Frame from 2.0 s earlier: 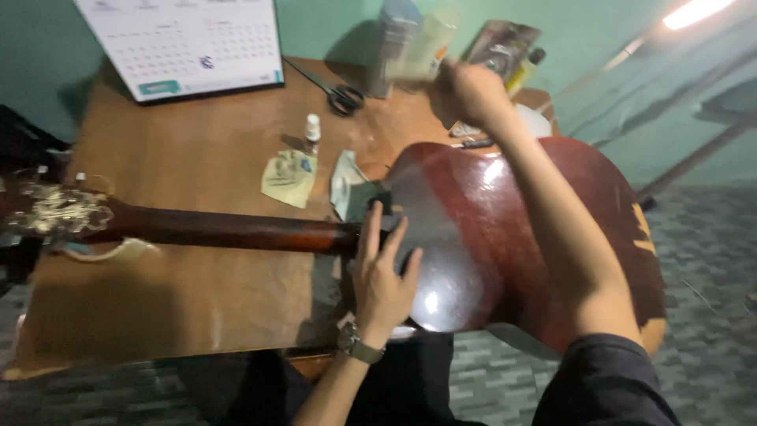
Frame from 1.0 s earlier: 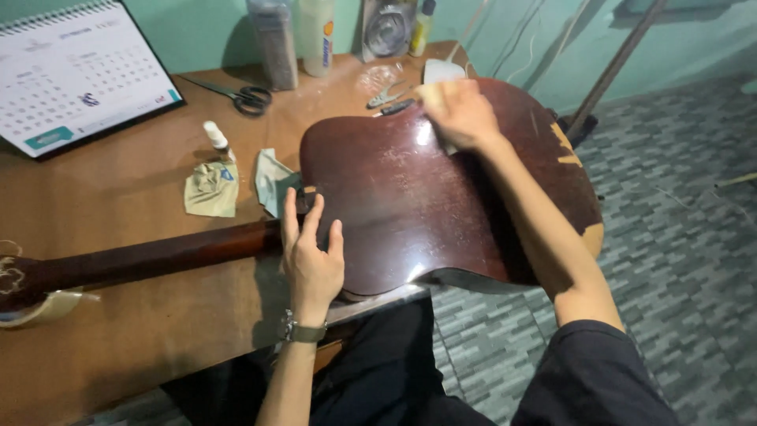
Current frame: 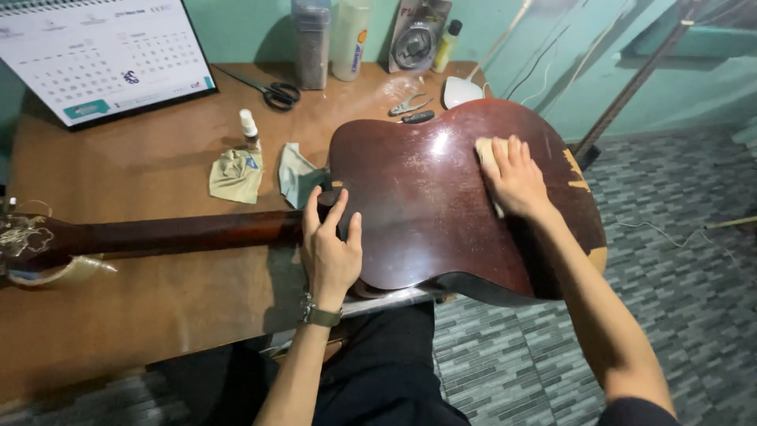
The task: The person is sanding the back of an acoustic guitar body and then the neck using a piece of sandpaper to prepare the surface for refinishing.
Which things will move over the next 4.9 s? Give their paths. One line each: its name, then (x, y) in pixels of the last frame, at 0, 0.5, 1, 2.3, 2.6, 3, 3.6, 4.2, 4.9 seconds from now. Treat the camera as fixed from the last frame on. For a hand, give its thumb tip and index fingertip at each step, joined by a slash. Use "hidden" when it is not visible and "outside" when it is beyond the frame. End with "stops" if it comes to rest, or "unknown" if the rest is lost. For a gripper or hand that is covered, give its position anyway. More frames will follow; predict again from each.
pale yellow cloth: (488, 163) (398, 138) (341, 146) (429, 232) (424, 248) (561, 273) (495, 261) (411, 230) (110, 247)
left hand: (356, 215)/(345, 191) (352, 215)/(339, 190) (318, 223)/(314, 192) (311, 227)/(297, 212) (310, 225)/(295, 214) (311, 226)/(296, 215) (310, 228)/(296, 215) (199, 242)/(176, 246) (84, 282)/(108, 260)
right hand: (484, 165)/(495, 139) (394, 148)/(406, 120) (338, 154)/(345, 126) (407, 237)/(436, 209) (402, 288)/(421, 241) (531, 296)/(559, 265) (488, 273)/(507, 247) (405, 261)/(416, 219) (118, 267)/(110, 226)

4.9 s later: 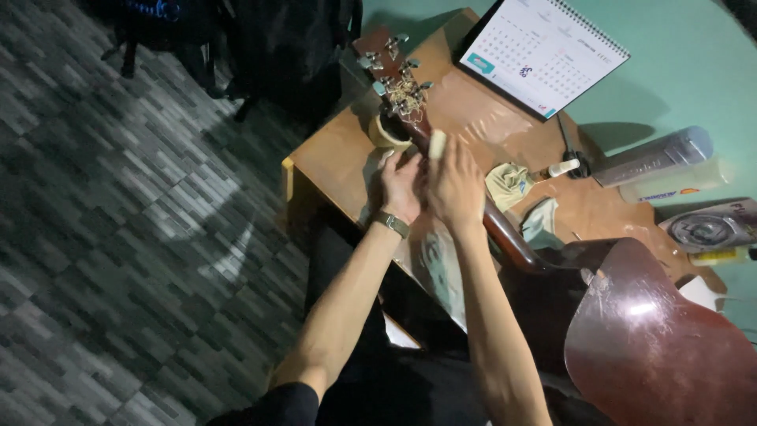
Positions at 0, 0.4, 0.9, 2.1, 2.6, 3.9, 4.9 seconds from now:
pale yellow cloth: (439, 147) (444, 157) (423, 121) (615, 257) (609, 264) (622, 248) (540, 286)
left hand: (403, 148)/(424, 150) (379, 134)/(432, 137) (413, 123)/(447, 136) (451, 144)/(429, 133) (452, 148)/(423, 140) (440, 147)/(411, 141) (440, 157)/(427, 149)
right hand: (429, 162)/(451, 136) (437, 180)/(462, 144) (412, 135)/(436, 106) (612, 285)/(651, 269) (597, 276)/(614, 254) (612, 239)/(633, 223) (535, 270)/(540, 263)

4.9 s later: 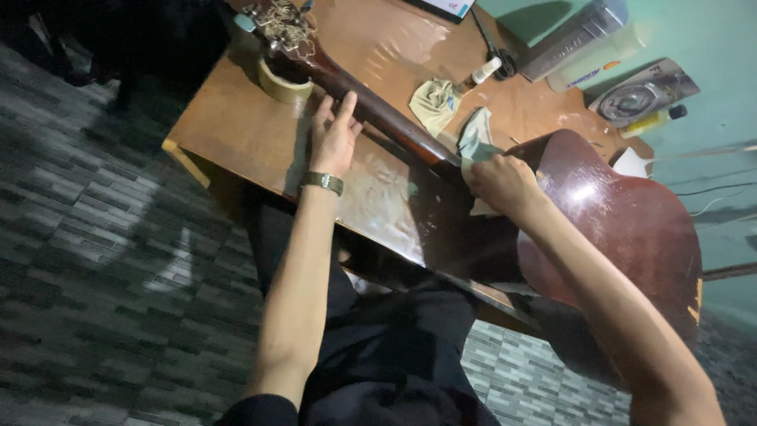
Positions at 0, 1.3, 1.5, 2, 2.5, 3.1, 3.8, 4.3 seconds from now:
pale yellow cloth: (487, 201) (305, 31) (391, 45) (543, 114) stops
yellow cloth with blue mark: (435, 105) (435, 105) (435, 105) (432, 94) (425, 93) (408, 171) (461, 175) (675, 203)
light blue cloth: (477, 136) (477, 136) (477, 136) (477, 136) (471, 141) (464, 147) (505, 107) (505, 107)
left hand: (350, 95)/(336, 89) (357, 125)/(356, 116) (362, 80)/(332, 81) (360, 84)/(338, 75) (426, 117)/(392, 81) (396, 134)/(406, 158) (455, 162)/(453, 169) (613, 200)/(635, 203)
right hand: (479, 187)/(482, 179) (308, 65)/(293, 41) (393, 63)/(396, 47) (452, 79)/(448, 77) (421, 112)/(423, 93) (448, 134)/(467, 133) (497, 123)/(478, 147) (632, 239)/(638, 227)

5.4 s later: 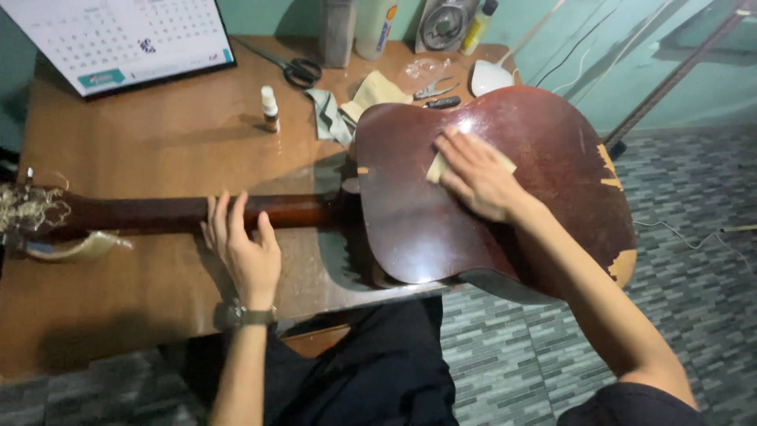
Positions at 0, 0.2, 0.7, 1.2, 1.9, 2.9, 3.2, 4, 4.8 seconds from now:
yellow cloth with blue mark: (467, 162) (460, 155) (455, 168) (468, 170) (511, 148) (441, 220) (449, 118) (483, 140) (484, 111)
left hand: (260, 213)/(243, 194) (272, 214)/(251, 196) (272, 218)/(251, 197) (491, 259)/(471, 205) (239, 225)/(216, 206) (265, 218)/(239, 194) (345, 220)/(334, 200) (340, 217)/(331, 201) (340, 218)/(331, 201)
right hand: (443, 177)/(439, 143) (434, 150)/(444, 118) (444, 171)/(448, 138) (492, 213)/(491, 188) (491, 142)/(510, 121) (434, 240)/(435, 197) (440, 122)/(455, 96) (468, 152)/(487, 120) (476, 120)/(481, 98)

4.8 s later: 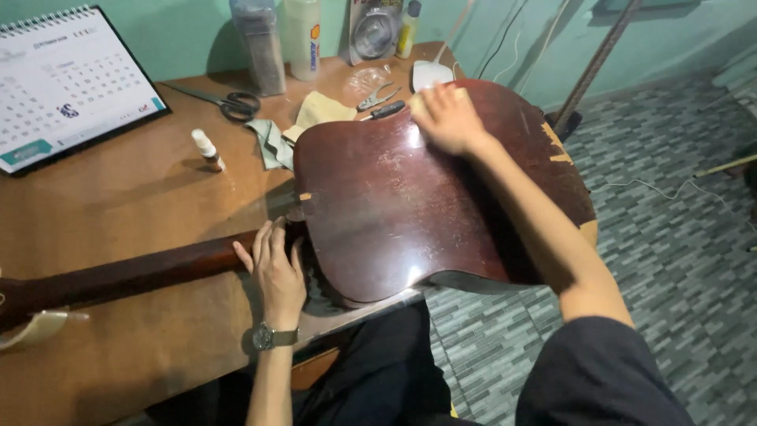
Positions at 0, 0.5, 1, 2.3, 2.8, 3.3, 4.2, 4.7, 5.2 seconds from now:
yellow cloth with blue mark: (426, 109) (522, 186) (526, 150) (528, 119) (546, 150) (546, 139) (542, 144) (475, 149) (460, 181)
left hand: (298, 243)/(285, 228) (295, 243)/(282, 226) (288, 245)/(280, 230) (289, 245)/(280, 230) (282, 250)/(276, 228) (276, 252)/(271, 230) (279, 252)/(273, 228) (280, 251)/(273, 227) (286, 247)/(278, 227)
right hand: (419, 119)/(421, 97) (505, 195)/(515, 163) (514, 148)/(524, 128) (509, 119)/(525, 101) (524, 175)/(531, 154) (519, 163)/(530, 144) (510, 171)/(526, 142) (436, 186)/(455, 150) (456, 179)/(454, 144)

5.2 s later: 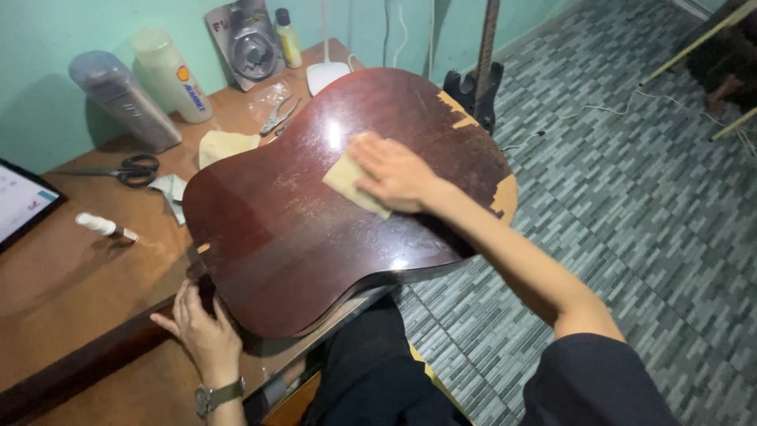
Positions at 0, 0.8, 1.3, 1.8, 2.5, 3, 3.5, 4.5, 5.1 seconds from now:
yellow cloth with blue mark: (360, 182) (397, 109) (245, 308) (405, 242) (457, 230) (220, 310) (385, 243) (486, 212) (445, 205)
right hand: (349, 183)/(344, 147) (385, 107)/(406, 84) (242, 319)/(230, 267) (396, 251)/(418, 213) (446, 239)/(468, 206) (222, 336)/(219, 282) (385, 258)/(392, 219) (484, 208)/(501, 180) (440, 200)/(477, 166)

